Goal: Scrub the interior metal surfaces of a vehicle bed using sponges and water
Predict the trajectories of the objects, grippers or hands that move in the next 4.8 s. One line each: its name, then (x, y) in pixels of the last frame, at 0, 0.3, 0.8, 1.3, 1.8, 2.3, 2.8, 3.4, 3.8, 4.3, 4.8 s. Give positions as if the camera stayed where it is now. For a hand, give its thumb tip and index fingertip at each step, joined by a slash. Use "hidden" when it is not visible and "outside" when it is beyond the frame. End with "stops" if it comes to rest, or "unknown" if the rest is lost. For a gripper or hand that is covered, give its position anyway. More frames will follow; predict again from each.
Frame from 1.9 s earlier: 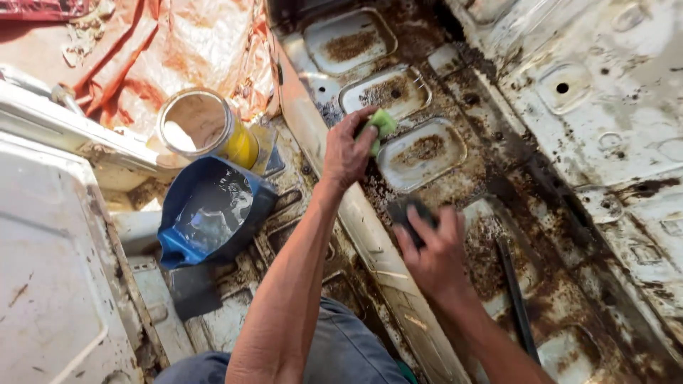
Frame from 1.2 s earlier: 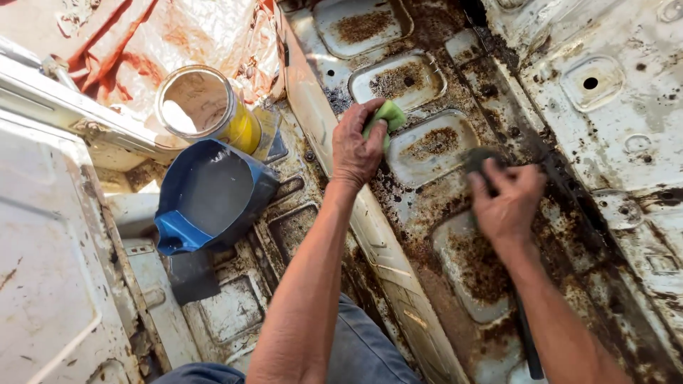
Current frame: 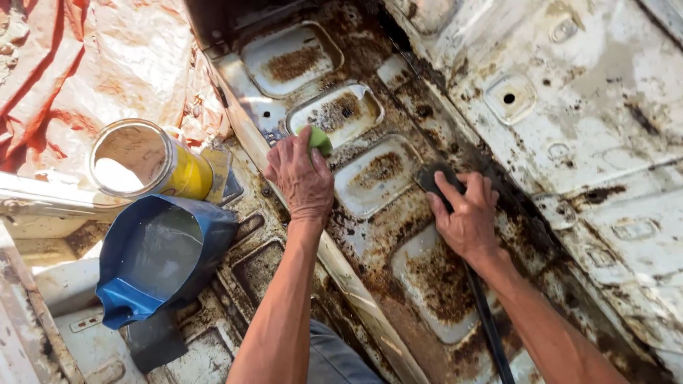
dark gray scouring pad: (437, 180) (410, 135) (404, 133) (402, 119) (352, 154) (369, 128) (376, 133) (367, 182) (394, 204) (408, 204) (453, 177)
left hand: (311, 147)/(311, 129) (311, 147)/(311, 126) (317, 146)/(317, 126) (314, 145)/(311, 122) (306, 144)/(299, 120) stops
right hand: (430, 193)/(437, 174) (401, 147)/(409, 130) (393, 144)/(401, 127) (394, 130)/(403, 113) (344, 164)/(351, 151) (361, 135)/(382, 132) (371, 144)/(378, 129) (364, 190)/(373, 175) (382, 210)/(391, 203) (397, 215)/(412, 202) (438, 186)/(456, 180)

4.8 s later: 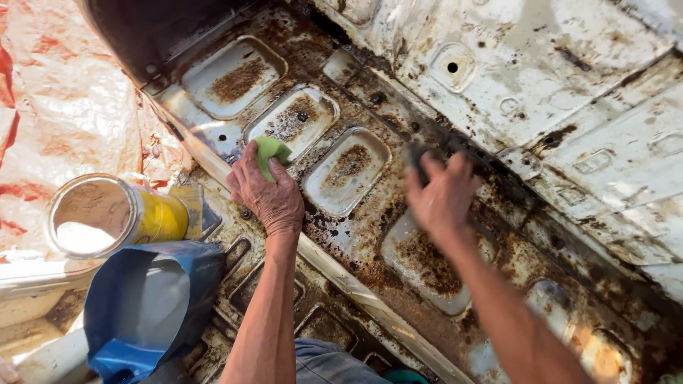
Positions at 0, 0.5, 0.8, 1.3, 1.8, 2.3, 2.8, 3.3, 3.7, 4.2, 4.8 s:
green sponge: (271, 154) (270, 155) (268, 152) (274, 150) (305, 247) hidden hidden hidden hidden hidden hidden
dark gray scouring pad: (420, 160) (380, 205) (367, 220) (360, 255) (346, 230) (270, 170) (299, 212) (335, 229) (325, 230) (297, 203) (295, 194)
left hand: (275, 159)/(257, 141) (273, 161)/(255, 143) (272, 159)/(254, 142) (273, 155)/(255, 136) (296, 259)/(310, 249) (437, 281)/(430, 262) (438, 286)/(431, 270) (431, 279)/(429, 276) (438, 292)/(431, 278) (431, 286)/(430, 262) (438, 279)/(432, 258)
right hand: (408, 172)/(424, 162) (370, 218)/(379, 202) (360, 234)/(366, 213) (354, 275)/(356, 252) (342, 247)/(337, 224) (265, 187)/(267, 168) (306, 233)/(299, 216) (342, 252)/(336, 229) (331, 255)/(325, 232) (301, 224)/(298, 204) (295, 209)/(292, 192)

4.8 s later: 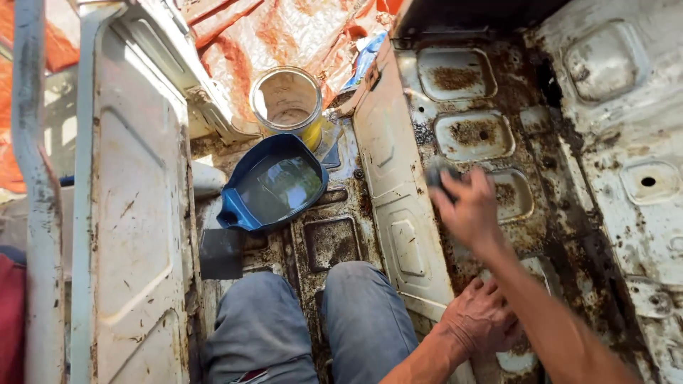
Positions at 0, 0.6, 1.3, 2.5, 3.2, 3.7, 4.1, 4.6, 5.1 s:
green sponge: hidden hidden hidden hidden hidden (436, 181) (441, 170) (442, 170) (514, 242)
dark gray scouring pad: (442, 178) (439, 168) (440, 159) (460, 229) (432, 164) (461, 230) (527, 231) (461, 241) hidden
left hand: (513, 322)/(518, 303) (513, 322)/(518, 303) (516, 325)/(515, 308) (514, 316)/(514, 309) (513, 327)/(516, 308) (439, 184)/(442, 171) (432, 180)/(443, 161) (436, 177)/(444, 161) (511, 243)/(510, 245)
right hand: (434, 189)/(439, 176) (430, 184)/(436, 170) (431, 167)/(441, 159) (449, 238)/(465, 217) (426, 183)/(425, 164) (448, 249)/(457, 225) (516, 239)/(528, 226) (448, 256)/(452, 241) (479, 238)/(486, 239)

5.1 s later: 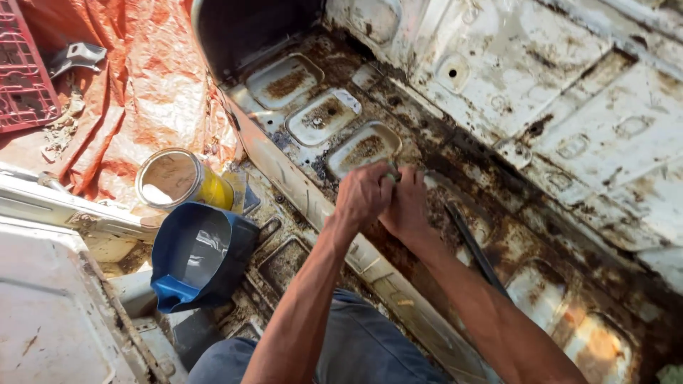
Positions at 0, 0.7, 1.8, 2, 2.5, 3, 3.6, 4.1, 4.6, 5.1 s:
green sponge: (392, 176) hidden (216, 237) (225, 194) (353, 110) (328, 96) (348, 84) (313, 86) (339, 130) (338, 111)
dark gray scouring pad: hidden hidden (417, 159) (354, 186) (347, 163) (342, 142) (340, 148) (359, 124) (361, 183) (389, 133)
left hand: (389, 179)/(392, 180) (406, 146)/(402, 157) (227, 245)/(218, 236) (246, 211)/(230, 191) (360, 127)/(363, 103) (333, 111)/(336, 85) (350, 99)/(354, 68) (318, 101)/(320, 74) (334, 147)/(339, 139) (328, 127)/(348, 113)
right hand: (377, 190)/(385, 187) (362, 212)/(363, 199) (411, 171)/(414, 155) (352, 204)/(349, 186) (333, 120)/(334, 112) (335, 159)/(332, 146) (332, 162)/(326, 148) (351, 138)/(350, 123) (361, 208)/(353, 186) (375, 144)/(387, 131)

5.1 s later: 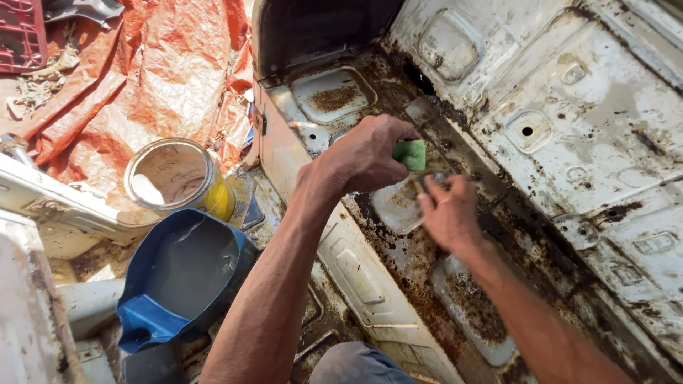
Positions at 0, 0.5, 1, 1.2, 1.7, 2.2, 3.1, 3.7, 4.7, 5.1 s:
green sponge: (410, 155) (422, 165) (432, 174) (438, 174) (437, 176) (442, 165) (395, 144) (381, 175) stops
dark gray scouring pad: (435, 182) (440, 203) (453, 207) (425, 240) (423, 234) (449, 242) (439, 168) (414, 138) (397, 119) (413, 146)
left hand: (394, 171)/(420, 159) (401, 183)/(431, 171) (409, 188)/(431, 184) (414, 191)/(438, 186) (416, 191)/(441, 186) (428, 181)/(449, 173) (401, 153)/(409, 129) (383, 184)/(382, 157) stops
right hand: (418, 192)/(433, 180) (437, 215)/(439, 196) (449, 223)/(444, 204) (415, 260)/(412, 234) (412, 249)/(418, 228) (435, 258)/(450, 223) (430, 179)/(434, 166) (404, 152)/(408, 137) (387, 132)/(393, 121) (407, 161)/(410, 144)

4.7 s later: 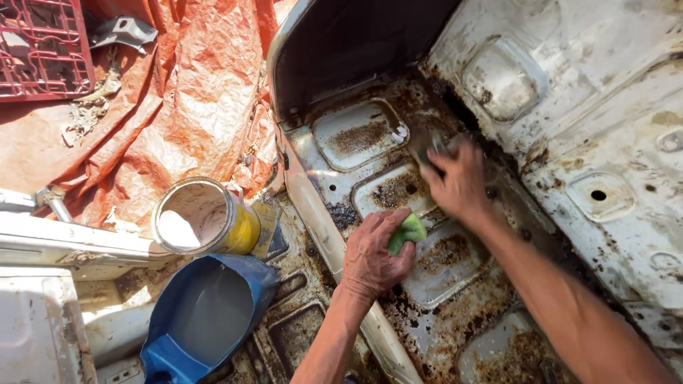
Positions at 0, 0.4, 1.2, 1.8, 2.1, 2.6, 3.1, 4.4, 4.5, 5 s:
green sponge: (407, 230) (404, 232) (410, 236) (409, 239) (405, 241) (407, 240) (406, 239) (409, 243) (414, 244) (417, 236)
dark gray scouring pad: (433, 153) (450, 187) hidden hidden hidden hidden hidden (396, 158) (401, 158) (416, 91)
left hand: (408, 242)/(409, 208) (406, 242)/(407, 211) (410, 247)/(414, 216) (405, 249)/(412, 216) (405, 249)/(411, 220) (407, 249)/(411, 219) (405, 248)/(411, 214) (410, 249)/(408, 229) (411, 252)/(413, 228) (414, 251)/(415, 220)
right hand: (420, 168)/(428, 154) (442, 204)/(447, 183) (328, 132)/(332, 115) (387, 112)/(389, 94) (339, 127)/(344, 113) (374, 112)/(381, 105) (333, 133)/(336, 118) (383, 174)/(382, 157) (392, 176)/(394, 161) (405, 111)/(403, 96)

